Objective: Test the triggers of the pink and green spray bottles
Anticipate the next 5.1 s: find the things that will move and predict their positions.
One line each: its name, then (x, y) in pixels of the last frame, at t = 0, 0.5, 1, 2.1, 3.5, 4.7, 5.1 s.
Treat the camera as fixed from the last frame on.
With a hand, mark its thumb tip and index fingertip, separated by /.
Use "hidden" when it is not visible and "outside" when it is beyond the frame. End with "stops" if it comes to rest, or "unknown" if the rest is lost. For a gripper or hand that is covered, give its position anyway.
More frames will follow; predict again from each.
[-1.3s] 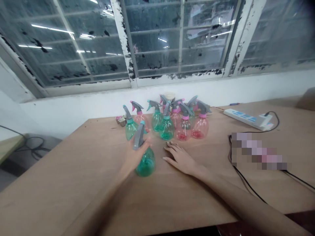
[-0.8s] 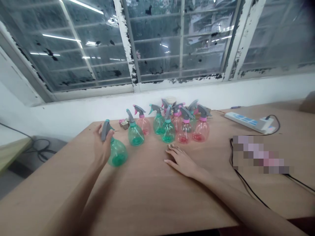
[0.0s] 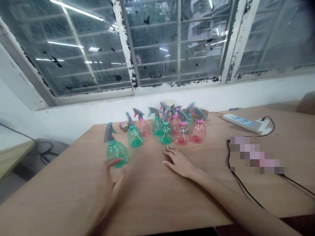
green spray bottle: (166, 132) (167, 131) (166, 150) (182, 158) stops
left hand: (124, 167)/(119, 160) (172, 131)/(162, 124) (168, 154)/(159, 144) (185, 174)/(176, 149) (180, 166)/(175, 154) (180, 164)/(177, 152) (180, 164)/(178, 153)
right hand: (164, 162)/(164, 153) (168, 154)/(166, 153) (167, 149)/(177, 131) (177, 141)/(180, 135) (176, 140)/(180, 135) (176, 140)/(180, 135) (178, 141)/(182, 138)

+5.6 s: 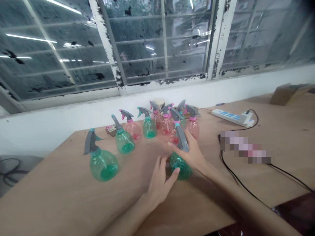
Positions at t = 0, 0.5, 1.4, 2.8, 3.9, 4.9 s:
left hand: (177, 168)/(172, 156) (177, 168)/(172, 155) (184, 176)/(173, 156) (185, 177)/(172, 155) (183, 174)/(172, 154) (181, 172)/(172, 152)

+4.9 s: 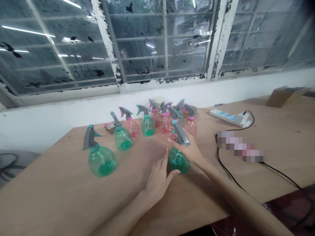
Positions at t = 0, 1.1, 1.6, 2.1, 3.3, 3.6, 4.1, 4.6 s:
green spray bottle: (179, 157) (168, 156) (124, 160) (121, 161) stops
green spray bottle: (123, 137) (123, 137) (123, 137) (123, 137) (123, 137) (123, 137) (122, 138) (133, 143)
left hand: (177, 169)/(169, 150) (190, 199)/(185, 199) (184, 197)/(186, 196) (172, 178)/(176, 175) (164, 158)/(166, 167) (164, 164)/(166, 162) (167, 168)/(168, 164) (165, 168)/(167, 164)
right hand: (169, 141)/(171, 131) (158, 150)/(163, 146) (108, 159)/(122, 143) (125, 163)/(132, 148) (152, 143)/(156, 150) (127, 136)/(131, 128) (114, 133)/(116, 126) (126, 133)/(127, 130)

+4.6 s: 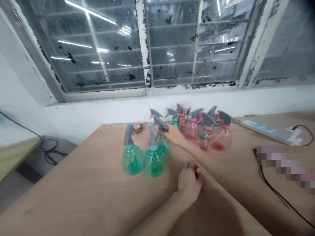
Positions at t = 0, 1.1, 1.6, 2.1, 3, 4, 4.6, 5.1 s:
green spray bottle: (161, 143) (206, 159) (204, 154) (196, 159) (187, 154) (190, 155) stops
left hand: (198, 175)/(200, 171) (208, 172)/(200, 172) (206, 172)/(201, 169) unknown
right hand: (159, 132)/(159, 129) (202, 142)/(197, 135) (202, 133)/(200, 128) (192, 141)/(190, 135) (183, 137)/(180, 128) (185, 137)/(187, 136) (184, 139)/(183, 127) (185, 139)/(183, 129)

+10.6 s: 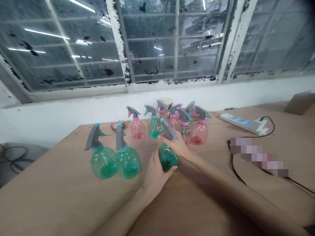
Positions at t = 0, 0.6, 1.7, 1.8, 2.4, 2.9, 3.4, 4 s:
green spray bottle: (168, 155) (168, 155) (168, 154) (167, 155) (138, 146) (135, 145) stops
left hand: (174, 166)/(161, 148) (176, 167)/(161, 148) (169, 166)/(160, 152) (168, 166)/(162, 155) (180, 183)/(173, 189) (176, 174)/(174, 180) (173, 168)/(173, 164) (172, 163)/(170, 159)
right hand: (159, 138)/(158, 130) (159, 138)/(161, 136) (161, 143)/(163, 142) (160, 142)/(162, 142) (128, 136)/(132, 131) (141, 140)/(146, 136) (182, 131)/(189, 128) unknown

